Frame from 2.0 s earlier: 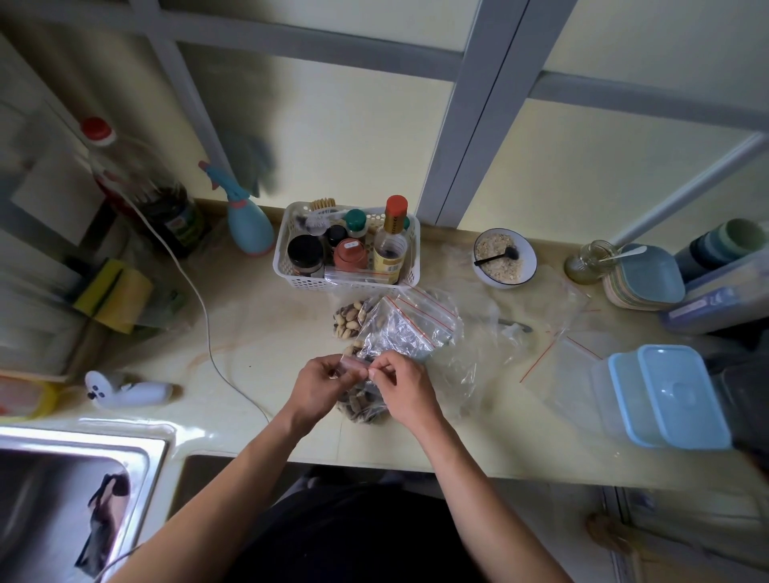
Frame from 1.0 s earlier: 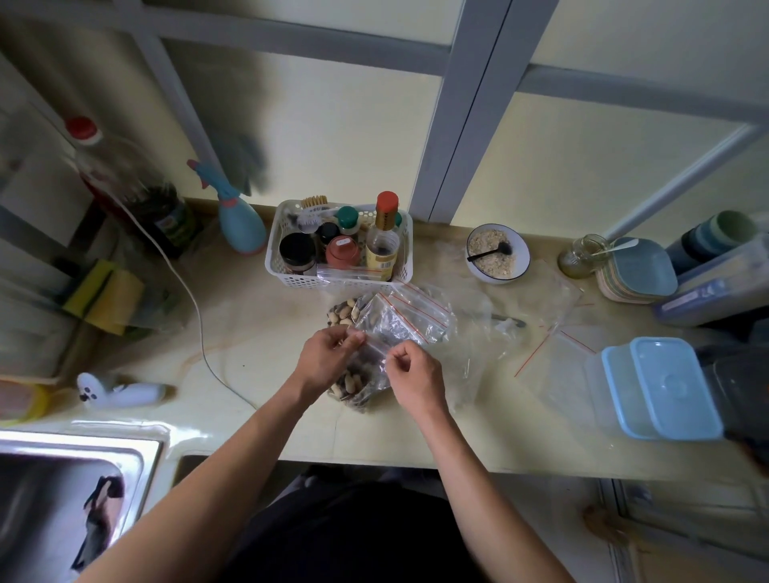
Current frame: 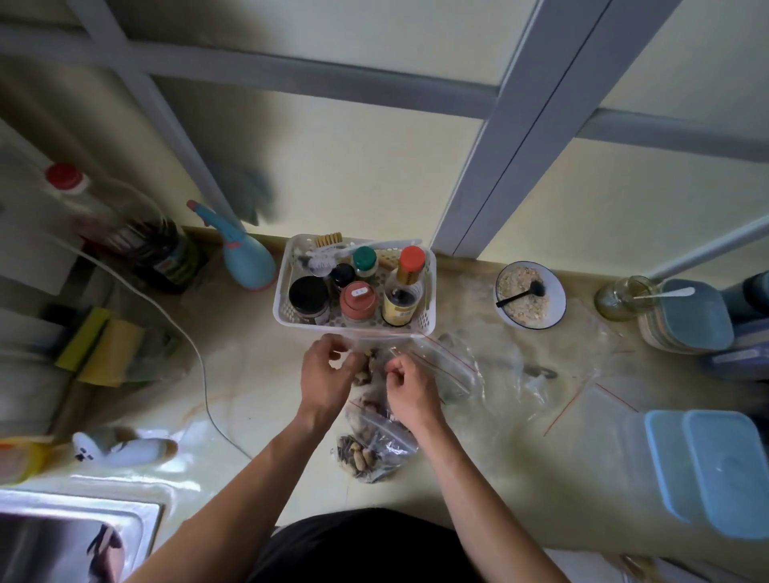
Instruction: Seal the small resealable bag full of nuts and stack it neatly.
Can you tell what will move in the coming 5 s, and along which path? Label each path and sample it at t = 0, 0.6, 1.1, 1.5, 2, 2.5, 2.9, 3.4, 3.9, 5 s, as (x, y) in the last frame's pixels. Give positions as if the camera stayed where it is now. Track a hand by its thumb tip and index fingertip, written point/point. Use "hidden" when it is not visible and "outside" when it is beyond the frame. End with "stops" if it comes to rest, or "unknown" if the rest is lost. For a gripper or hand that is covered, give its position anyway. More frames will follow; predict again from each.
small resealable bag of nuts: (362, 364) (344, 371) (338, 407) (346, 411) (345, 440) (337, 447) (340, 462) stops
left hand: (359, 350)/(352, 349) (322, 345)/(316, 352) (290, 378)/(299, 388) (297, 404)/(296, 415) (294, 416)/(305, 421) (300, 419)/(307, 429) (342, 435)/(342, 407) (346, 433)/(344, 426) (348, 428)/(345, 429) (347, 437)/(344, 429)
right hand: (395, 374)/(387, 372) (365, 367)/(362, 349) (370, 387)/(353, 403) (372, 406)/(355, 415) (374, 412)/(359, 429) (363, 430)/(355, 436) (352, 433)/(347, 433) (355, 429)/(351, 432) (361, 424)/(357, 430) (358, 424)/(359, 429)

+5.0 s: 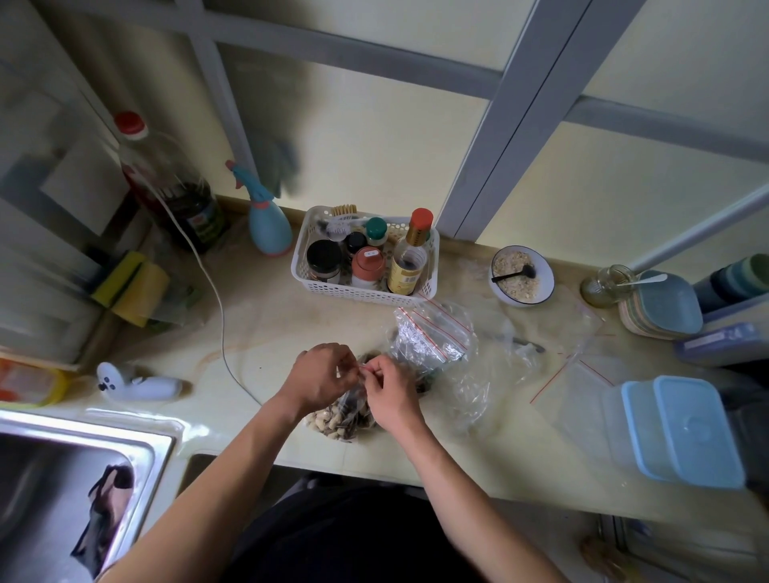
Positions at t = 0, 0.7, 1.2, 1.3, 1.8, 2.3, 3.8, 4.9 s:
small resealable bag of nuts: (340, 411) (338, 412) (339, 406) (340, 409) (338, 410) (339, 413) (342, 413) (334, 387)
left hand: (355, 372)/(351, 372) (355, 372)/(351, 371) (336, 370)/(335, 370) (345, 375)/(342, 371) (337, 375)/(342, 377) (347, 367)/(349, 374) (352, 371)/(349, 382) (320, 342)/(324, 349)
right hand: (363, 370)/(363, 375) (362, 373)/(363, 377) (358, 366)/(364, 368) (347, 368)/(355, 370) (348, 373)/(350, 374) (354, 371)/(355, 377) (360, 376)/(360, 383) (361, 370)/(362, 382)

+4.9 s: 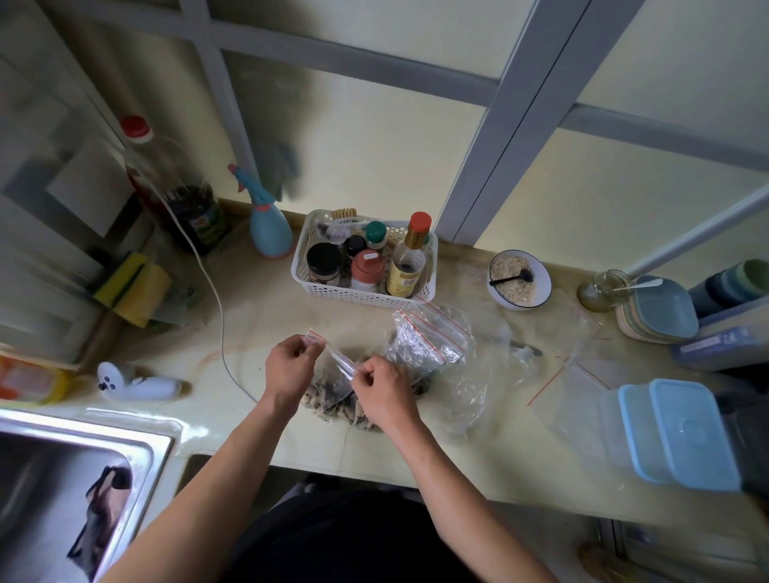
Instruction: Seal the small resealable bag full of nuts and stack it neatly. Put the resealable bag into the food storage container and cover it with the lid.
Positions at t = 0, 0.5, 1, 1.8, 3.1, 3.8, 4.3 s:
small resealable bag of nuts: (333, 387) (337, 389) (340, 393) (342, 379) (323, 320) stops
small resealable bag of nuts: (369, 360) (369, 360) (369, 360) (369, 360) (368, 318) stops
left hand: (319, 343)/(323, 350) (334, 344)/(339, 355) (343, 349)/(342, 362) (337, 390)/(333, 370) (341, 334)/(312, 311) (593, 404)/(590, 399) (733, 466)/(642, 468)
right hand: (360, 371)/(360, 382) (363, 373)/(372, 378) (353, 369)/(362, 384) (371, 378)/(377, 385) (387, 321)/(406, 300) (634, 367)/(624, 357) (692, 377)/(687, 366)

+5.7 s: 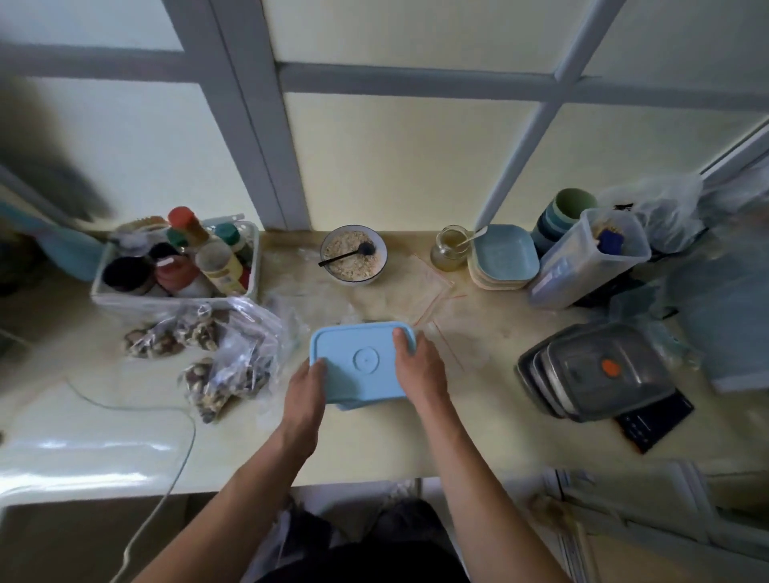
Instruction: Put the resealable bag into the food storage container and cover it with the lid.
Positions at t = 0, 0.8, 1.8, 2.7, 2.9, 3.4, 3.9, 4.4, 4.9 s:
clear plastic food container: (361, 379) (91, 454) (69, 431) (9, 481) (6, 481) (18, 429) (23, 409) stops
plain light blue lid: (364, 361) (101, 441) (107, 406) (80, 406) (64, 406) outside (178, 352) (177, 371) (171, 367)
container with yellow-dotted blue lid: (361, 404) (376, 370) stops
left hand: (320, 358)/(337, 362) (47, 457)/(69, 462) (34, 468)/(53, 448) (25, 460)/(49, 447) (34, 452)/(46, 448) (29, 437)/(29, 446) (19, 449)/(30, 447) (33, 442)/(42, 444) (10, 429)/(5, 428)
right hand: (398, 325)/(409, 340) (119, 455)/(167, 392) (30, 460)/(55, 429) (10, 456)/(56, 430) (1, 457)/(39, 436) (17, 382)/(37, 378) (227, 312)/(228, 312) (187, 320)/(179, 307) (126, 307)/(132, 309)

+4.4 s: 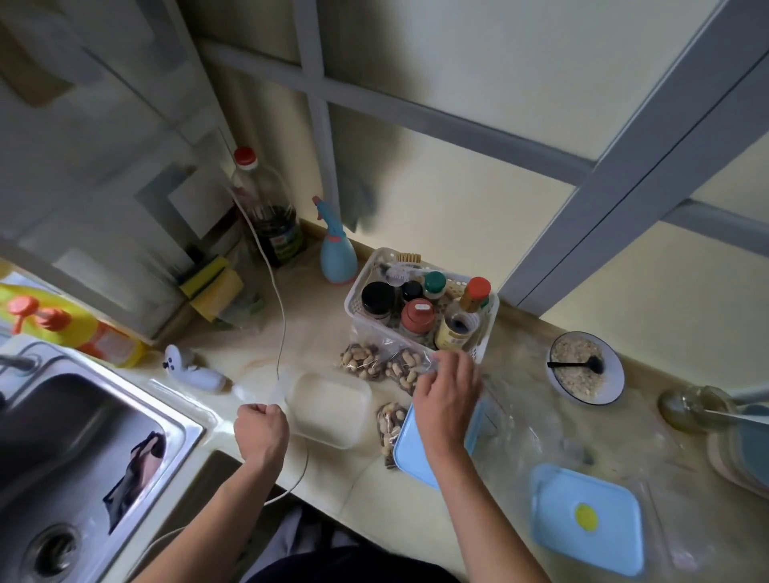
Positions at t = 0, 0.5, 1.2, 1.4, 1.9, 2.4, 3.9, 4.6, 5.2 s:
small resealable bag of nuts: (407, 367) (398, 366) (386, 365) (391, 356) (324, 402) (307, 419) (317, 407) (312, 433) hidden
plain light blue lid: (430, 438) (428, 432) (428, 432) (428, 432) (428, 432) (428, 432) (429, 450) (317, 394) (313, 403)
left hand: (268, 415)/(271, 418) (262, 398)/(254, 391) (274, 384)/(283, 369) (275, 382)/(285, 366) (304, 392)/(311, 391) (290, 407)/(288, 391) (317, 415)/(324, 431) (284, 380)/(291, 377) (289, 379)/(280, 370)
right hand: (434, 377)/(433, 362) (385, 337)/(387, 340) (404, 356)/(407, 355) (401, 340)/(400, 350) (331, 354)/(340, 348) (306, 401)/(316, 397) (458, 403)/(454, 391) (378, 417)/(361, 409) (349, 417)/(359, 398)

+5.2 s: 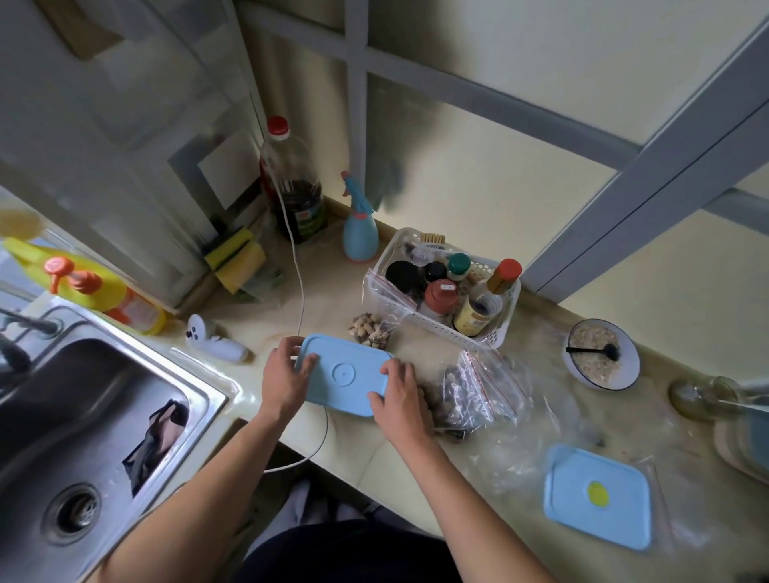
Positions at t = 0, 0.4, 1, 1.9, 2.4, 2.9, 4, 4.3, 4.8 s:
small resealable bag of nuts: (371, 326) (371, 326) (371, 326) (371, 326) (371, 326) (387, 313) (410, 360) (419, 376) (419, 376)
clear plastic food container: (344, 388) (340, 385) (335, 381) (339, 381) (337, 386) (332, 366) (362, 334) stops
plain light blue lid: (344, 375) (340, 372) (336, 368) (339, 369) (337, 376) (331, 356) (363, 324) stops
left hand: (314, 352)/(304, 343) (306, 353)/(303, 340) (322, 361)/(306, 342) (323, 362)/(310, 344) (312, 357)/(303, 361) (291, 334)/(293, 341) (352, 388)/(372, 371) (413, 449)/(438, 453) (555, 519)/(546, 499)
right hand: (373, 392)/(384, 374) (359, 384)/(383, 357) (349, 372)/(384, 351) (354, 376)/(384, 356) (361, 383)/(386, 373) (402, 314)/(405, 318) (413, 389)/(413, 376) (474, 430)/(463, 414) (605, 519)/(601, 497)

